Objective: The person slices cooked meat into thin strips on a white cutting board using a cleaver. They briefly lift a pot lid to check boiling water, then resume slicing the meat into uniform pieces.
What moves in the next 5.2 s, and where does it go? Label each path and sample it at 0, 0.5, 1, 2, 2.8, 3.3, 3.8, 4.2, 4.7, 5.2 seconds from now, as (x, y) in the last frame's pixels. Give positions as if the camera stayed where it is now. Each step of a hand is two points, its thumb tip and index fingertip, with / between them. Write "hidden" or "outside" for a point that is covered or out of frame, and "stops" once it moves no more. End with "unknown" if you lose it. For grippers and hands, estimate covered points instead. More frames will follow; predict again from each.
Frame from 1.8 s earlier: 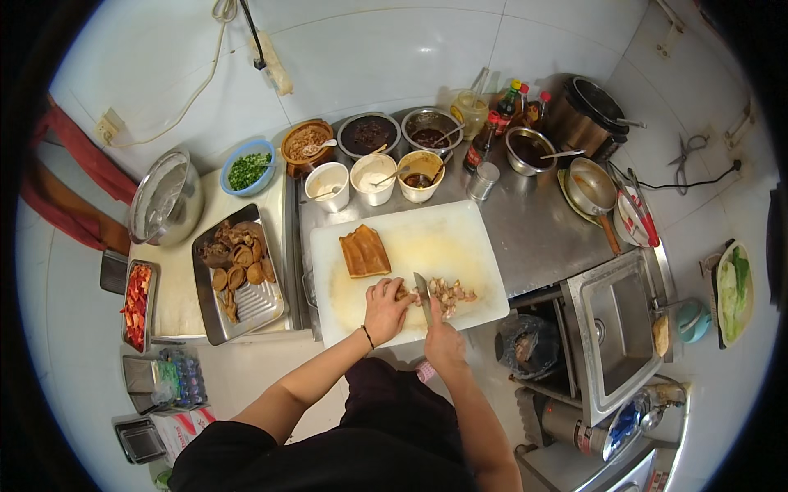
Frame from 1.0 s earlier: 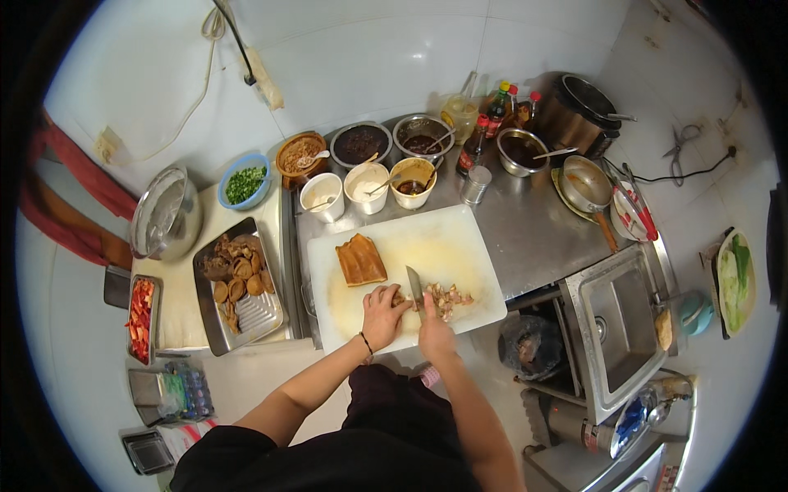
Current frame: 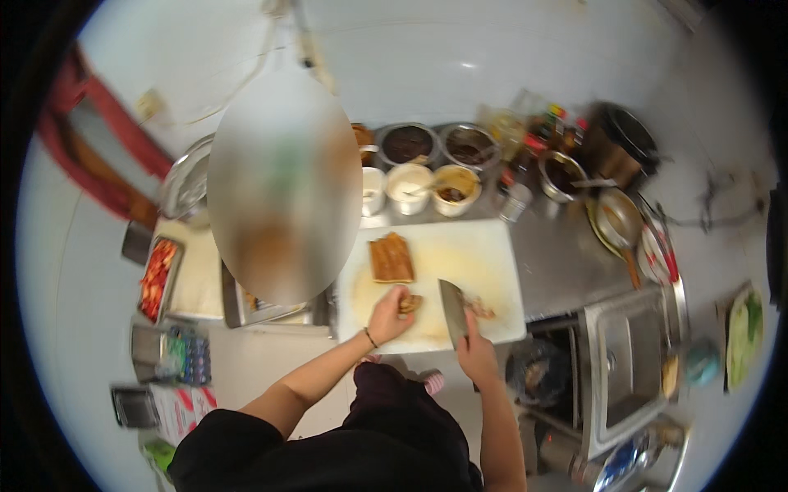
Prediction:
steel cleaver: (453, 310) (449, 312) (437, 326) (438, 303) (421, 314) (420, 314) (425, 301) (421, 317) (418, 312) (426, 316)
small piece of cooked meat: (410, 303) (281, 283) stops
large slab of cooked meat: (390, 258) (390, 258) (396, 256) (412, 294) (401, 305) (402, 309) (407, 311) (404, 305) (400, 306) (411, 302)
left hand: (410, 312)/(407, 295) (284, 291)/(275, 274) (391, 254)/(390, 223) (414, 321)/(410, 284) (405, 329)/(409, 308) (404, 332)/(409, 315) (409, 330)/(415, 313) (403, 331)/(411, 310) (403, 331)/(405, 317) (405, 328)/(412, 310)
right hand: (463, 341)/(471, 310) (456, 343)/(466, 315) (449, 358)/(454, 330) (439, 338)/(449, 310) (409, 338)/(425, 325) (407, 338)/(423, 329) (416, 326)/(434, 316) (413, 343)/(428, 332) (404, 335)/(423, 326) (416, 337)/(433, 328)

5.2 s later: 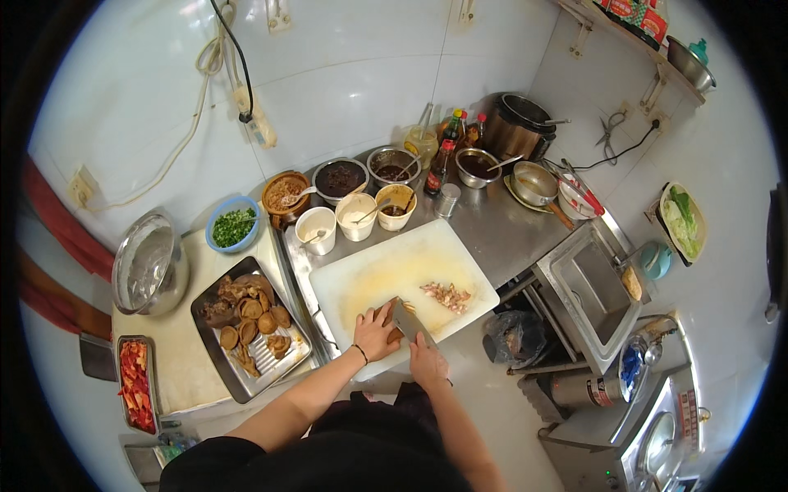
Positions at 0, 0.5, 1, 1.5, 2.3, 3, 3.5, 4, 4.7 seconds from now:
steel cleaver: (410, 323) (404, 326) (405, 315) (404, 326) (406, 321) (400, 319) (395, 317) (409, 325) (399, 322)

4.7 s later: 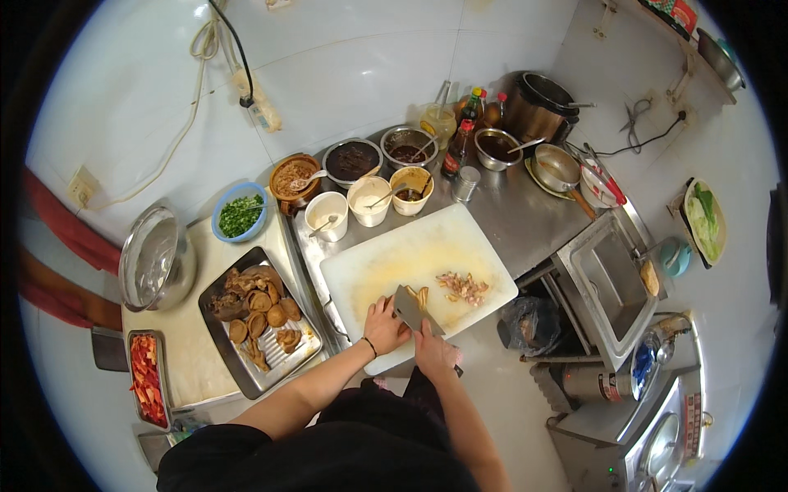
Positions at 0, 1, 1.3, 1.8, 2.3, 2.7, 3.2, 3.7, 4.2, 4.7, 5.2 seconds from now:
steel cleaver: (414, 311) (415, 315) (417, 319) (420, 324) (415, 310) (417, 317) (412, 310) (425, 318) (416, 316) (409, 300) (433, 303)
left hand: (407, 330)/(405, 318) (405, 328)/(407, 310) (405, 331)/(406, 313) (405, 332)/(408, 310) (405, 326)/(406, 307) (406, 328)/(406, 306) (407, 329)/(404, 312) (406, 324)/(409, 302) stops
right hand: (416, 333)/(427, 321) (420, 339)/(430, 327) (419, 343)/(431, 330) (421, 349)/(432, 338) (420, 333)/(429, 323) (419, 341)/(430, 329) (413, 333)/(425, 322) (428, 335)/(434, 331) (419, 339)/(428, 329) (409, 322)/(422, 313) (437, 326)/(442, 320)

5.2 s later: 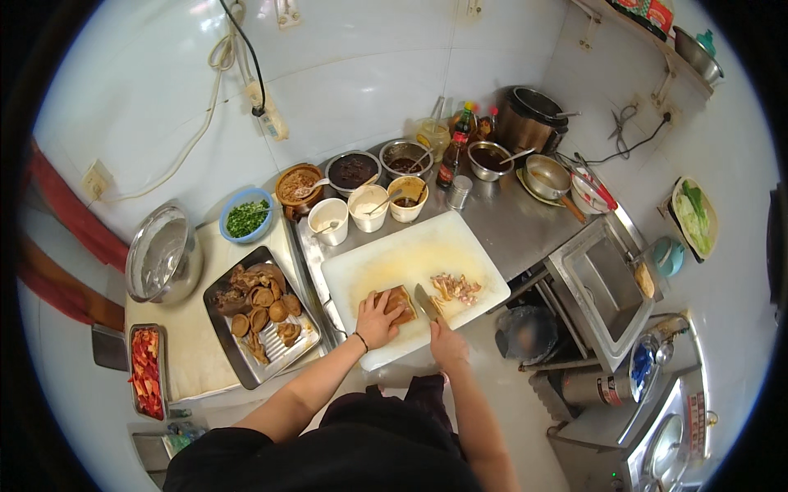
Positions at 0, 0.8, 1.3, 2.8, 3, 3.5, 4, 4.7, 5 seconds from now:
steel cleaver: (426, 304) (401, 311) (402, 301) (419, 307) (402, 308) (395, 301) (411, 310) (400, 312) (392, 302)
large slab of cooked meat: (396, 306) (382, 310) (387, 306) (395, 306) (384, 305) (384, 314) (389, 306) (380, 309) (381, 315)
left hand: (395, 327)/(401, 307) (396, 330)/(391, 323) (398, 322)/(398, 309) (397, 324)/(400, 304) (395, 325)/(397, 309) (396, 324)/(392, 315) (394, 324)/(396, 304) (394, 329)/(388, 326) (396, 329)/(392, 319)
right hand: (430, 325)/(435, 321) (401, 332)/(414, 321) (406, 318)/(416, 315) (419, 328)/(427, 330) (408, 331)/(417, 323) (399, 321)/(410, 323) (419, 326)/(426, 329) (402, 332)/(415, 323) (398, 322)/(408, 322)

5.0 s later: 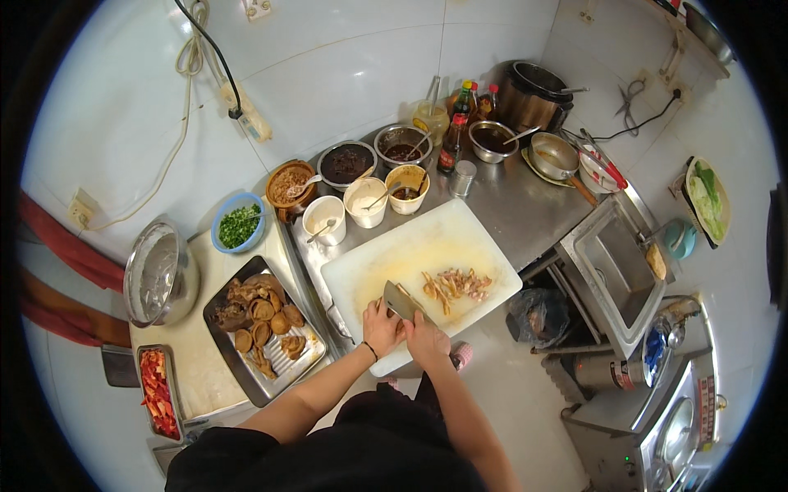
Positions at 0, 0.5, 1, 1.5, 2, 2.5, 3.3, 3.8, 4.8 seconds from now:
steel cleaver: (400, 301) (421, 308) (406, 311) (400, 302) (417, 315) (432, 300) (413, 319) (418, 314) (409, 314)
right hand: (407, 322)/(418, 320) (433, 328)/(440, 328) (417, 332)/(426, 324) (407, 322)/(418, 320) (424, 330)/(433, 330) (434, 317)/(437, 316) (418, 339)/(429, 330) (426, 329)/(435, 327) (411, 335)/(422, 331)

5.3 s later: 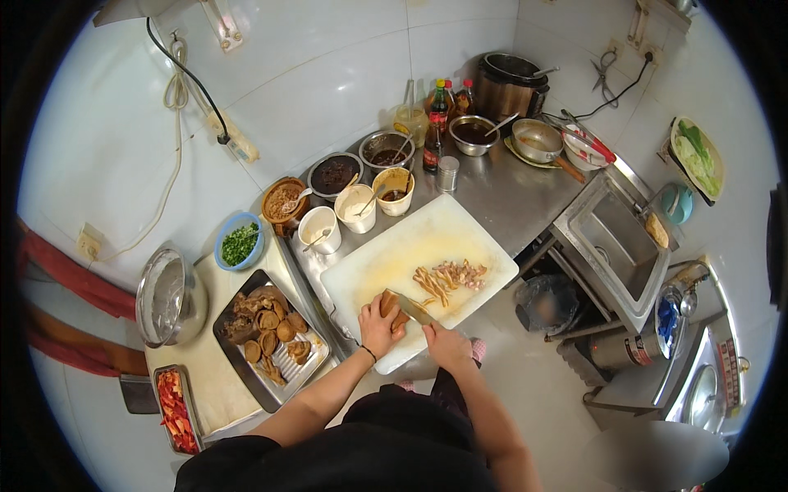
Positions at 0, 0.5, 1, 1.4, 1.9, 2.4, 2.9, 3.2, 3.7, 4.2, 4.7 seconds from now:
steel cleaver: (415, 310) (407, 316) (399, 302) (433, 299) (416, 273) (428, 282) (428, 282) hidden hidden hidden hidden
glass pot lid: (703, 397) (703, 397) (703, 397) (703, 397) (703, 397) (703, 397) (703, 397) (703, 397) (703, 397) (693, 394) (734, 380)
left hand: (401, 328)/(398, 308) (401, 331)/(396, 316) (398, 323)/(391, 318) (387, 316)/(388, 295) (370, 326)/(366, 307) (437, 339)/(434, 318) (682, 411)/(698, 398) (690, 412)/(703, 403) (703, 405)/(698, 396) (696, 395)/(694, 387) (731, 379)/(733, 378)
right hand: (424, 330)/(435, 327) (413, 335)/(426, 333) (401, 318)/(413, 320) (422, 306)/(428, 319) (400, 301)/(404, 288) (550, 438)/(551, 437) (636, 443)/(640, 446) (636, 439)/(637, 436) (646, 470)/(641, 478) (685, 451)/(676, 452) (683, 434)/(681, 434)

